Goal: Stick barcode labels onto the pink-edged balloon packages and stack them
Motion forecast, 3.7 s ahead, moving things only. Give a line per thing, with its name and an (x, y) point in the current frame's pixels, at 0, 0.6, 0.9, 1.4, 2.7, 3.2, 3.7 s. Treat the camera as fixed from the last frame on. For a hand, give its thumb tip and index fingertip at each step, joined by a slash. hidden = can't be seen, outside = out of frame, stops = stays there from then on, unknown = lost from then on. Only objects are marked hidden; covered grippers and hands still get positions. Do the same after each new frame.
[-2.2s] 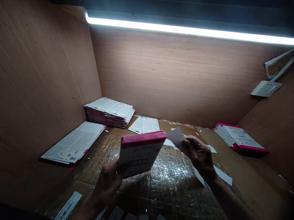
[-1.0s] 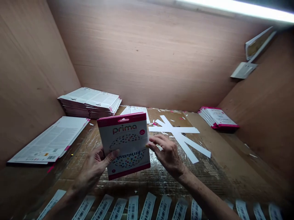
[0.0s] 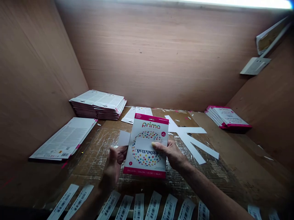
bundle of pink-edged balloon packages: (147, 147) (147, 149) (147, 149) (144, 147) (150, 151) (159, 155) (169, 159)
white paper strip: (144, 144) (145, 148) (146, 147) (143, 148) (149, 152) (159, 155) (169, 158)
left hand: (113, 140)/(134, 146) (136, 141)/(142, 142) (139, 147)/(144, 145) (138, 147)/(141, 147) (145, 156)/(149, 155) unknown
right hand: (154, 145)/(150, 144) (155, 149)/(151, 147) (153, 148)/(151, 147) (152, 149)/(149, 146) (158, 155)/(153, 148) (226, 157)/(217, 156) outside

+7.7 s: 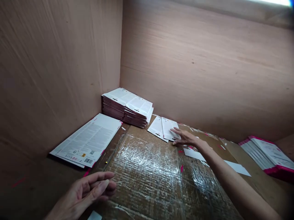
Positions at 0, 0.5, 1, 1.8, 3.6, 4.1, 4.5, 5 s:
bundle of pink-edged balloon packages: (164, 129) (160, 125) (144, 103) (134, 99) (166, 164) (165, 201) outside (191, 197)
white paper strip: (227, 171) (227, 171) (227, 171) (227, 171) (227, 171) (206, 171) (187, 171) (160, 170)
right hand: (172, 141)/(169, 131) (160, 135)/(160, 133) (153, 109)/(153, 110) (143, 105)/(141, 105) (186, 154)/(178, 153) unknown

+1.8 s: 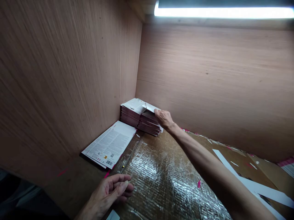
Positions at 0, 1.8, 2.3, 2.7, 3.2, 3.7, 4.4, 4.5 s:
bundle of pink-edged balloon packages: (151, 108) (177, 173) (179, 194) outside (199, 202) (195, 191) (209, 197) (209, 196)
white paper strip: hidden (287, 208) (257, 204) (232, 200) (196, 195) (212, 200) (241, 209) (241, 211)
right hand: (160, 114)/(157, 114) (206, 168)/(197, 166) unknown

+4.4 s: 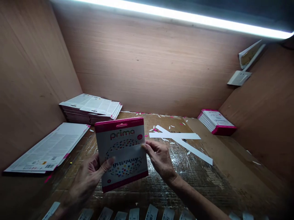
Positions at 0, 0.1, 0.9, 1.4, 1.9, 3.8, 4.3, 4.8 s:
bundle of pink-edged balloon packages: (123, 155) (122, 154) (134, 159) (137, 152) (138, 156) hidden (164, 166) (150, 155)
white paper strip: (126, 152) (125, 153) (132, 161) (136, 154) (135, 158) hidden (180, 173) (142, 159)
white barcode label: hidden hidden hidden hidden hidden hidden (238, 198) (153, 155)
left hand: (117, 157)/(116, 150) (118, 161)/(117, 152) (117, 152)/(121, 154) (104, 154)/(126, 154) (123, 149)/(123, 160) unknown
right hand: (142, 146)/(139, 144) (138, 152)/(136, 144) (143, 159)/(140, 153) (143, 152)/(142, 148) (144, 155)/(142, 149) (244, 184)/(241, 184) (246, 189)/(243, 190) (162, 153)/(166, 157)

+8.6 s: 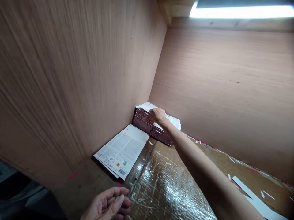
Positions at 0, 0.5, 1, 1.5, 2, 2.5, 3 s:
bundle of pink-edged balloon packages: (147, 107) (147, 103) (156, 170) (155, 173) outside outside (195, 205)
right hand: (145, 115)/(152, 114) (152, 110)/(152, 108) (164, 132)/(156, 127) (162, 121)/(157, 120) outside/(250, 187) outside/(231, 210) (256, 186)/(258, 189)

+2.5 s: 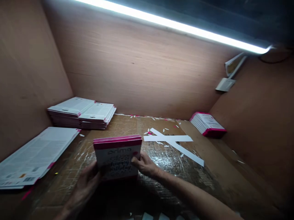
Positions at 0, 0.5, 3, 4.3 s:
bundle of pink-edged balloon packages: (118, 159) (105, 163) (137, 157) (139, 167)
white paper strip: (179, 147) (185, 146) (132, 163) (143, 172)
left hand: (109, 166)/(112, 159) (101, 160)/(97, 161) (98, 159)/(123, 160) (135, 164)/(137, 168)
right hand: (131, 153)/(128, 153) (160, 131)/(162, 132) (142, 157)/(140, 155) (144, 172)/(141, 161)

